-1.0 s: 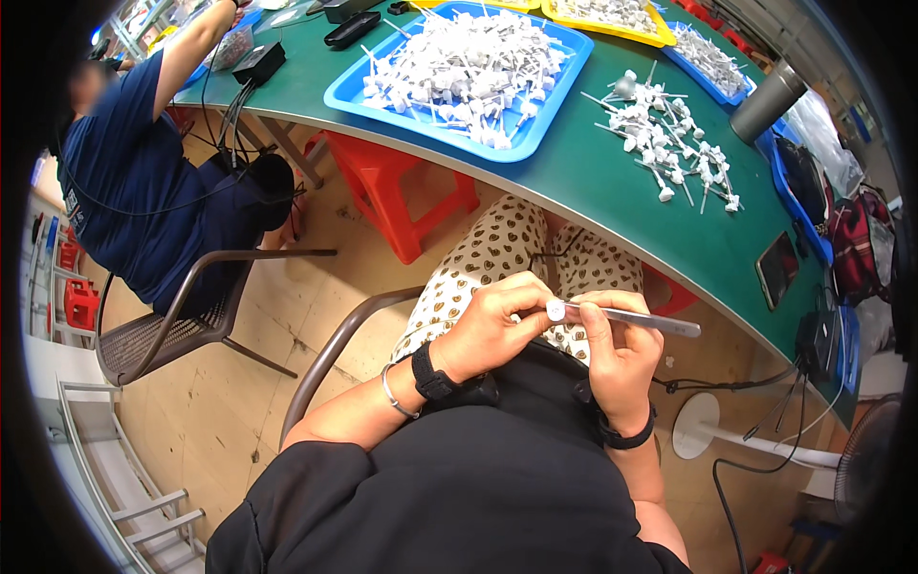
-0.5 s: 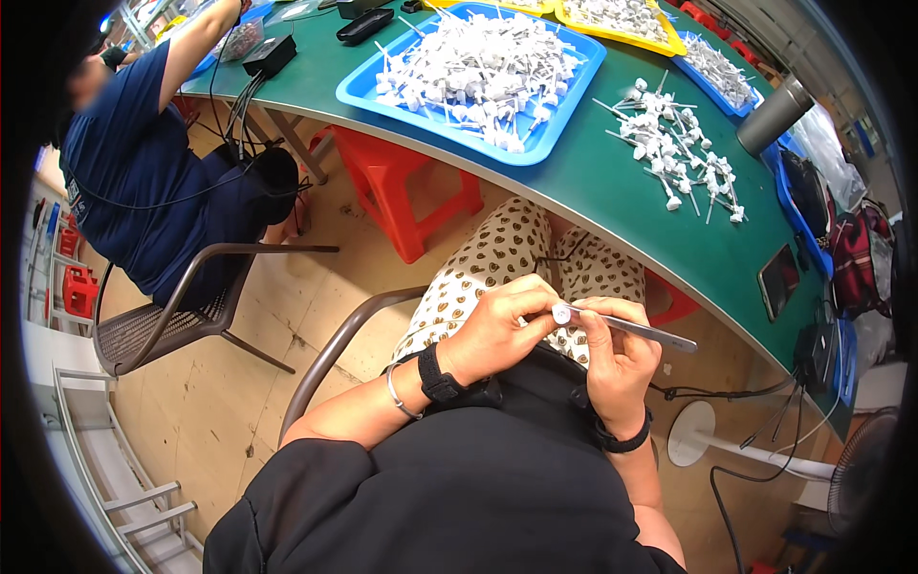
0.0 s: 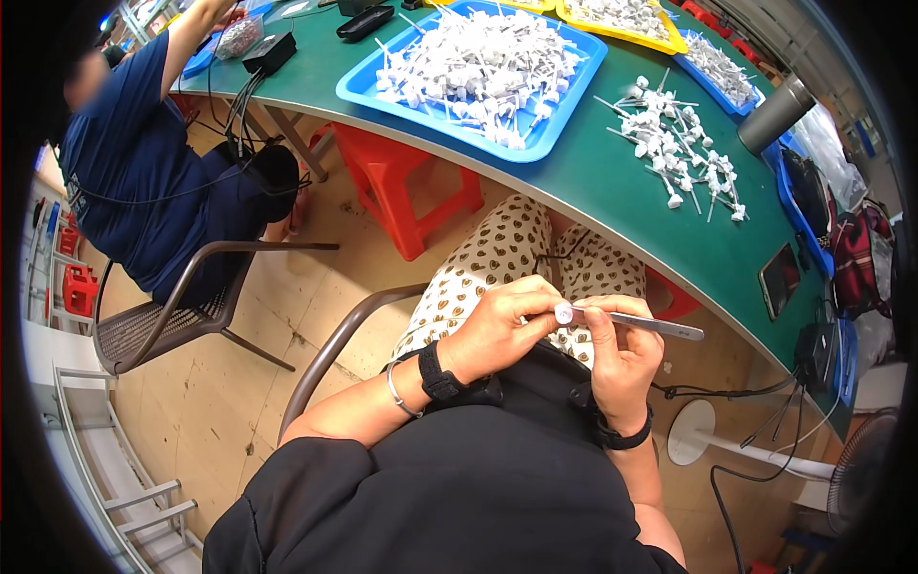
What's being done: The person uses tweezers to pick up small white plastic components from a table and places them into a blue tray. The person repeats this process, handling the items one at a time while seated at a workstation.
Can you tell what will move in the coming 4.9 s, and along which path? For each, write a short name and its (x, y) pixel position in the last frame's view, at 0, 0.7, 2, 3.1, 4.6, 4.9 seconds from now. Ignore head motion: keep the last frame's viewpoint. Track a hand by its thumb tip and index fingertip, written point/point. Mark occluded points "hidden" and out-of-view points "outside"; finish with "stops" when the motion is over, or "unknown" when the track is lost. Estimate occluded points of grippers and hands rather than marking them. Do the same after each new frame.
metal tweezers: (640, 321) (636, 329) (635, 326) (628, 337) (662, 319) (671, 317)
white plastic component with stem: (564, 311) (563, 313) (556, 305) (559, 307) (541, 249) (520, 69)
left hand: (564, 317)/(569, 310) (563, 320)/(572, 313) (556, 309)/(567, 305) (559, 315)/(565, 307) (543, 264)/(552, 234) (533, 92)/(531, 53)
right hand: (587, 311)/(591, 304) (579, 315)/(583, 309) (582, 314)/(590, 303) (571, 313)/(582, 306) (618, 307)/(622, 296) (638, 307)/(641, 296)

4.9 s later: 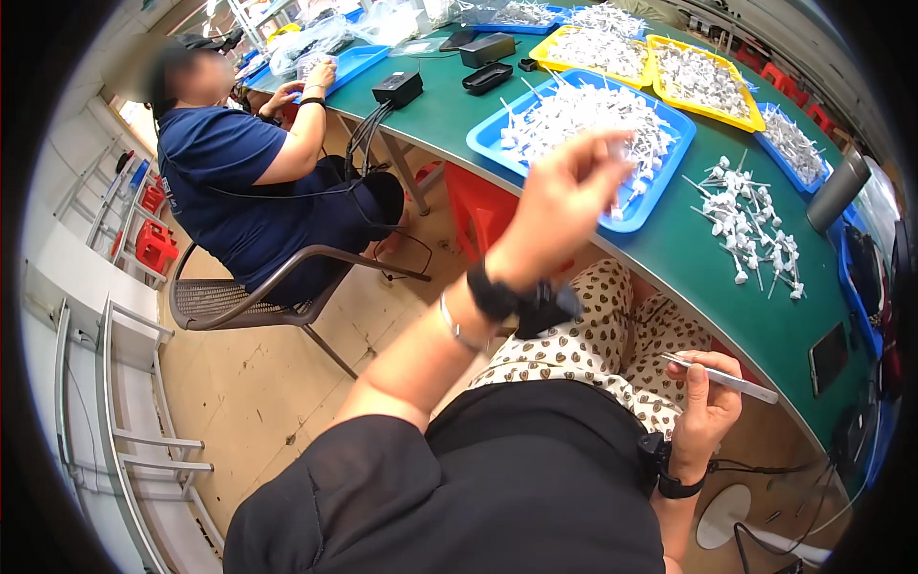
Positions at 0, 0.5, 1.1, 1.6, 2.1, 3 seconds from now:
metal tweezers: (721, 377) (733, 379) (747, 380) (749, 379) (713, 361) (704, 374)
white plastic component with stem: hidden hidden hidden hidden (664, 338) (635, 346)
left hand: (629, 171)/(629, 135) (690, 200)/(690, 178) (719, 243)/(720, 238) (757, 230)/(751, 220) (651, 334)/(652, 323) (632, 359)/(637, 353)
right hand: (694, 365)/(698, 357) (703, 365)/(708, 355) (726, 364)/(726, 355) (731, 367)/(730, 357) (698, 355)/(692, 344) (673, 359)/(676, 346)

